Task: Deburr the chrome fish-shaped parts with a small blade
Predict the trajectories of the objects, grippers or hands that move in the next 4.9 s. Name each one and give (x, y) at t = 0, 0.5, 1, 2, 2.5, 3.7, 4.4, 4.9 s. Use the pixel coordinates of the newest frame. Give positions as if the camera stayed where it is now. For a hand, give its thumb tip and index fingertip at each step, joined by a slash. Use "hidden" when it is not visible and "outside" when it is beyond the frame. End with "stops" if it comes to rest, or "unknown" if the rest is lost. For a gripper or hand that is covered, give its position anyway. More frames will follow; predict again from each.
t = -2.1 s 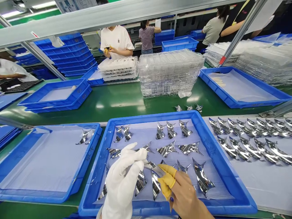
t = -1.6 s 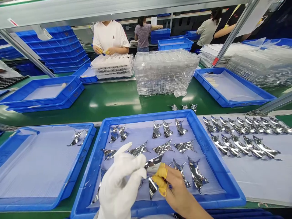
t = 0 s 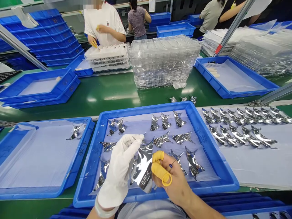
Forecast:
chrome fish-shaped part: (143, 165) (146, 171) (147, 162) (130, 129) (132, 128) stops
chrome fish-shaped part: (154, 122) (154, 122) (154, 122) (154, 122) (154, 122) (148, 155) (215, 143) (270, 142)
small deburring blade: (172, 164) (170, 163) (171, 168) (170, 156) hidden (173, 166) (242, 162) (287, 135)
right hand: (148, 164)/(156, 170) (145, 159)/(155, 166) (150, 166)/(159, 171) (158, 151)/(153, 154) (162, 150)/(156, 153) (150, 162)/(155, 167) (223, 144)/(217, 150) (283, 138)/(289, 138)

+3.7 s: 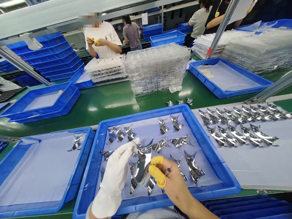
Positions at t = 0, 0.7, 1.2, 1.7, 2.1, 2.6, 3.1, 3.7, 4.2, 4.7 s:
chrome fish-shaped part: (143, 161) (209, 144) (270, 139) (275, 133) stops
chrome fish-shaped part: (163, 125) (163, 125) (163, 125) (163, 125) (163, 125) (163, 124) (164, 136) (148, 154) (146, 161) (151, 159)
small deburring blade: (167, 171) (237, 162) (286, 131) (254, 133) (197, 160) (185, 155) (193, 149) (169, 168) (161, 189) (161, 171)
right hand: (144, 168)/(151, 172) (216, 145)/(212, 152) (282, 134)/(288, 134) (237, 131)/(232, 134) (183, 154)/(187, 162) (174, 151)/(174, 155) (182, 143)/(177, 149) (151, 162)/(160, 175) (158, 174)/(143, 172) (148, 163)/(151, 183)

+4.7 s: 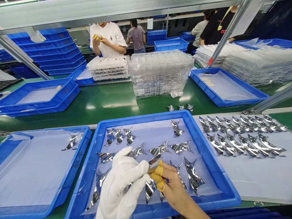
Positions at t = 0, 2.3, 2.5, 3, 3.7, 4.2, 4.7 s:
chrome fish-shaped part: (153, 165) (148, 179) (149, 179) (148, 182) (152, 169) (152, 162) (140, 159)
small deburring blade: (164, 179) (171, 173) (173, 171) (172, 171) (176, 181) (176, 203) (172, 169)
left hand: (141, 174)/(146, 167) (151, 174)/(150, 155) unknown
right hand: (152, 170)/(153, 191) (153, 167)/(158, 179) (154, 164)/(157, 178) (151, 166)/(156, 176) (159, 172)/(167, 188) (171, 181)/(159, 181) (162, 162)/(155, 163)

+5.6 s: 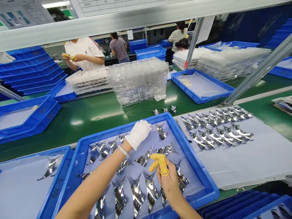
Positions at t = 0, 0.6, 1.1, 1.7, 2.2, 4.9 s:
chrome fish-shaped part: (161, 131) (145, 144) (131, 171) (117, 177) (124, 178) (118, 193)
small deburring blade: (160, 172) (167, 169) (153, 181) (135, 208) (139, 191) (129, 184)
left hand: (150, 131)/(148, 127) (143, 133)/(144, 132) (119, 160)/(122, 155) (103, 173)/(109, 164) (108, 191)/(107, 177) (117, 184)/(123, 172)
right hand: (157, 159)/(151, 164) (166, 150)/(158, 154) (130, 179)/(139, 184) (132, 190)/(119, 189) (127, 183)/(118, 194) (130, 185)/(116, 182)

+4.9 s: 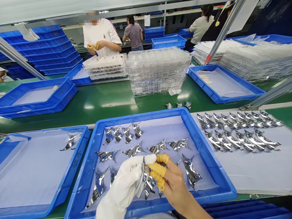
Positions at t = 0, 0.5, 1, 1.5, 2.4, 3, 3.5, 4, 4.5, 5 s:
chrome fish-shaped part: (143, 175) (142, 175) (142, 176) (144, 166) (144, 160) (152, 159) (146, 172) (145, 172) (146, 171) (146, 180)
small deburring blade: (154, 168) (152, 170) (153, 168) (160, 186) (162, 185) (163, 172) (169, 175) (168, 169) (168, 166) (168, 171)
right hand: (153, 170)/(143, 164) (153, 172)/(143, 168) (154, 168)/(145, 163) (153, 178)/(147, 178) (155, 175)/(149, 183) (154, 168)/(154, 178) (152, 176)/(155, 183) (153, 171)/(155, 177) (154, 170)/(155, 175) (146, 168)/(155, 178)

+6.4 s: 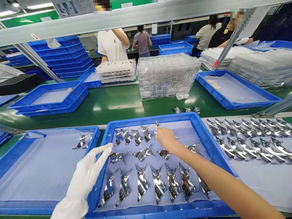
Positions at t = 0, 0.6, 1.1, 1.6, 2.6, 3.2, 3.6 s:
chrome fish-shaped part: (118, 157) (119, 158) (151, 179) (157, 158) (166, 165) (156, 168) (154, 169)
small deburring blade: (175, 137) (174, 137) (171, 171) (184, 177) (179, 183) (169, 175) (165, 171)
left hand: (109, 150)/(109, 145) (124, 152)/(123, 154) (150, 158)/(151, 161) unknown
right hand: (154, 135)/(156, 132) (175, 142)/(174, 148) (155, 179)/(163, 182) (166, 170)/(165, 175) (169, 173)/(163, 179) (174, 179)/(160, 169) (170, 183)/(155, 177)

